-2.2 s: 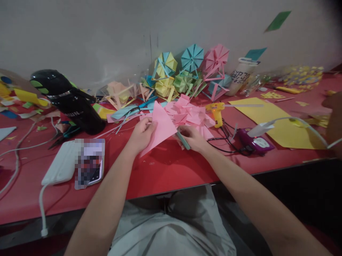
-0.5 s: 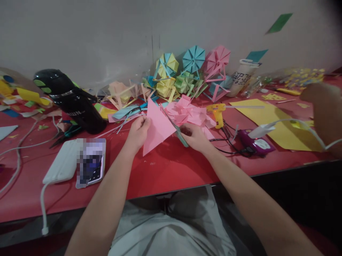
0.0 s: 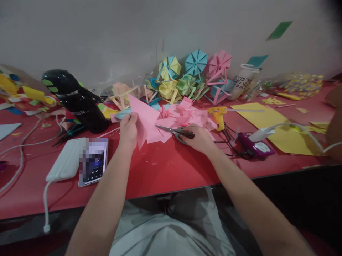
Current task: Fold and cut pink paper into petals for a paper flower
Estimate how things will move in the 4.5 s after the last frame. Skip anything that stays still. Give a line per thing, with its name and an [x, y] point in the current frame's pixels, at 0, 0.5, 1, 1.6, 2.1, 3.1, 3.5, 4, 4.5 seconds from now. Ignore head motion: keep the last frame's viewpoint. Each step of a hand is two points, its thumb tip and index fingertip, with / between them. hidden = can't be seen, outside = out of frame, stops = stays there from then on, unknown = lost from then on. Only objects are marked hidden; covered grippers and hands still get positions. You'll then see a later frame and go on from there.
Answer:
pink paper sheet: [144, 118] [153, 122] [159, 116] [153, 116] [161, 122] [162, 131] [161, 136] stops
scissors with grey-green handles: [177, 131] [179, 133] [181, 137] stops
left hand: [136, 113]/[137, 119] [147, 116]/[147, 122] [164, 127]/[153, 111] [148, 118]/[147, 115] [155, 127]/[154, 121] [164, 133]/[160, 123] [164, 130]/[159, 122] stops
right hand: [180, 135]/[181, 133] [177, 124]/[178, 131] [160, 115]/[171, 123] [165, 118]/[180, 127] [171, 119]/[177, 121] [163, 120]/[166, 126] [162, 123]/[169, 129] [164, 119]/[172, 129] [165, 119]/[174, 130]

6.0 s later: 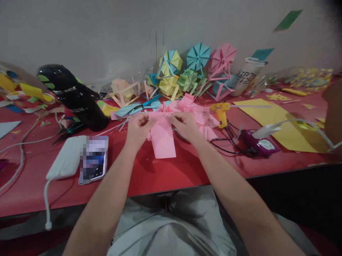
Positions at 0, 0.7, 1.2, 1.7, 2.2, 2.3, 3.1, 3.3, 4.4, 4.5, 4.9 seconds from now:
pink paper sheet: [162, 135] [165, 127] [166, 121] [168, 116] [168, 115] [169, 115] [161, 123] [163, 137] [160, 139] [160, 136] [154, 129]
left hand: [159, 118]/[156, 119] [162, 120]/[158, 125] [161, 121]/[159, 126] [159, 121]/[157, 128] [157, 122]/[155, 126] [157, 121]/[154, 127] [152, 123]/[152, 125] [155, 130]/[157, 131] [154, 129]/[158, 131] [153, 129]/[156, 130] [147, 125]/[149, 127]
right hand: [166, 114]/[173, 126] [173, 107]/[180, 121] [177, 103]/[182, 119] [182, 100]/[184, 116] [183, 99]/[184, 115] [183, 99]/[184, 115] [169, 124]/[172, 120] [167, 128]/[166, 126] [164, 130]/[163, 133] [166, 129]/[165, 132] [171, 119]/[173, 123]

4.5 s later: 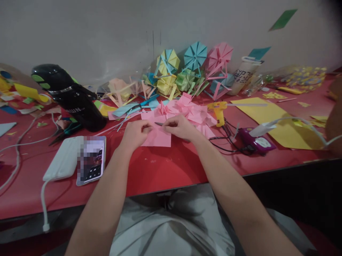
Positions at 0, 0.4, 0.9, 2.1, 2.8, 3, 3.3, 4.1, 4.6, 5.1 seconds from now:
pink paper sheet: [158, 136] [152, 128] [156, 133] [160, 115] [151, 117] [152, 119] [152, 121] [159, 124] [155, 134] [158, 134]
left hand: [151, 128]/[154, 130] [145, 125]/[147, 127] [153, 125]/[154, 126] [137, 123]/[137, 124] [144, 116]/[139, 114] [148, 117]/[142, 116] [147, 115]/[143, 113] [151, 125]/[147, 115] [159, 127]/[155, 127] [154, 122]/[153, 121]
right hand: [163, 129]/[162, 132] [169, 118]/[170, 122] [160, 126]/[157, 129] [177, 110]/[174, 111] [162, 123]/[162, 117] [159, 121]/[160, 110] [157, 123]/[155, 113] [170, 118]/[168, 108] [159, 124]/[160, 115] [167, 124]/[156, 120]

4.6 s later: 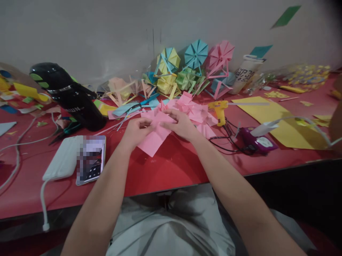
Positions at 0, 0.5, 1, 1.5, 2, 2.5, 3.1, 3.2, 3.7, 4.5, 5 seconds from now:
left hand: [159, 127]/[156, 126] [154, 121]/[153, 121] [156, 123]/[152, 117] [156, 124]/[153, 117] [157, 127]/[157, 119] [155, 125]/[156, 120] [159, 127]/[156, 121] stops
right hand: [159, 124]/[160, 114] [167, 123]/[156, 120] [165, 120]/[157, 121] [161, 124]/[161, 119] [159, 125]/[158, 122] [159, 127]/[158, 123] [158, 128]/[157, 124] [158, 128]/[158, 124] [157, 128]/[157, 126] [160, 122]/[160, 125] [160, 120]/[160, 123]

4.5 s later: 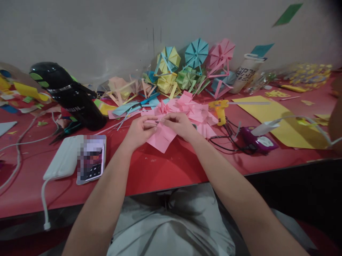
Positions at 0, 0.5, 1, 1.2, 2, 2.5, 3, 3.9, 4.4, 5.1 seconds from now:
pink paper sheet: [161, 136] [160, 135] [159, 134] [158, 134] [156, 136] [154, 134] [156, 133] [153, 126] [156, 126] [160, 127]
left hand: [160, 130]/[159, 120] [159, 129]/[158, 120] [157, 127]/[157, 123] [155, 128]/[156, 123] [156, 121]/[154, 125] [151, 121]/[151, 124] [153, 118]/[153, 121] [151, 116]/[149, 120] [158, 126]/[156, 119] [161, 123]/[156, 119]
right hand: [160, 121]/[160, 124] [160, 120]/[160, 122] [160, 120]/[160, 124] [161, 121]/[163, 127] [157, 123]/[165, 129] [158, 122]/[163, 128] [156, 127]/[157, 124] [164, 127]/[153, 122] [156, 124]/[157, 121] [158, 119]/[162, 122]

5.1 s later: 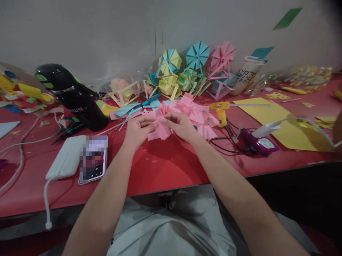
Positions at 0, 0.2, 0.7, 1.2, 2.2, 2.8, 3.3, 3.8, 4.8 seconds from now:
pink paper sheet: [162, 128] [163, 128] [164, 129] [162, 128] [157, 130] [157, 123] [156, 121] [156, 122] [156, 131]
left hand: [162, 124]/[157, 120] [163, 126]/[158, 122] [164, 126]/[158, 124] [160, 122]/[154, 121] [152, 121]/[153, 125] [151, 119]/[150, 123] [153, 119]/[150, 123] [155, 116]/[151, 120] [157, 126]/[154, 123]
right hand: [160, 120]/[163, 123] [161, 120]/[162, 123] [161, 119]/[162, 123] [160, 120]/[162, 125] [156, 125]/[163, 131] [161, 120]/[160, 119] [157, 127]/[156, 117] [156, 131]/[155, 118] [158, 124]/[161, 125]

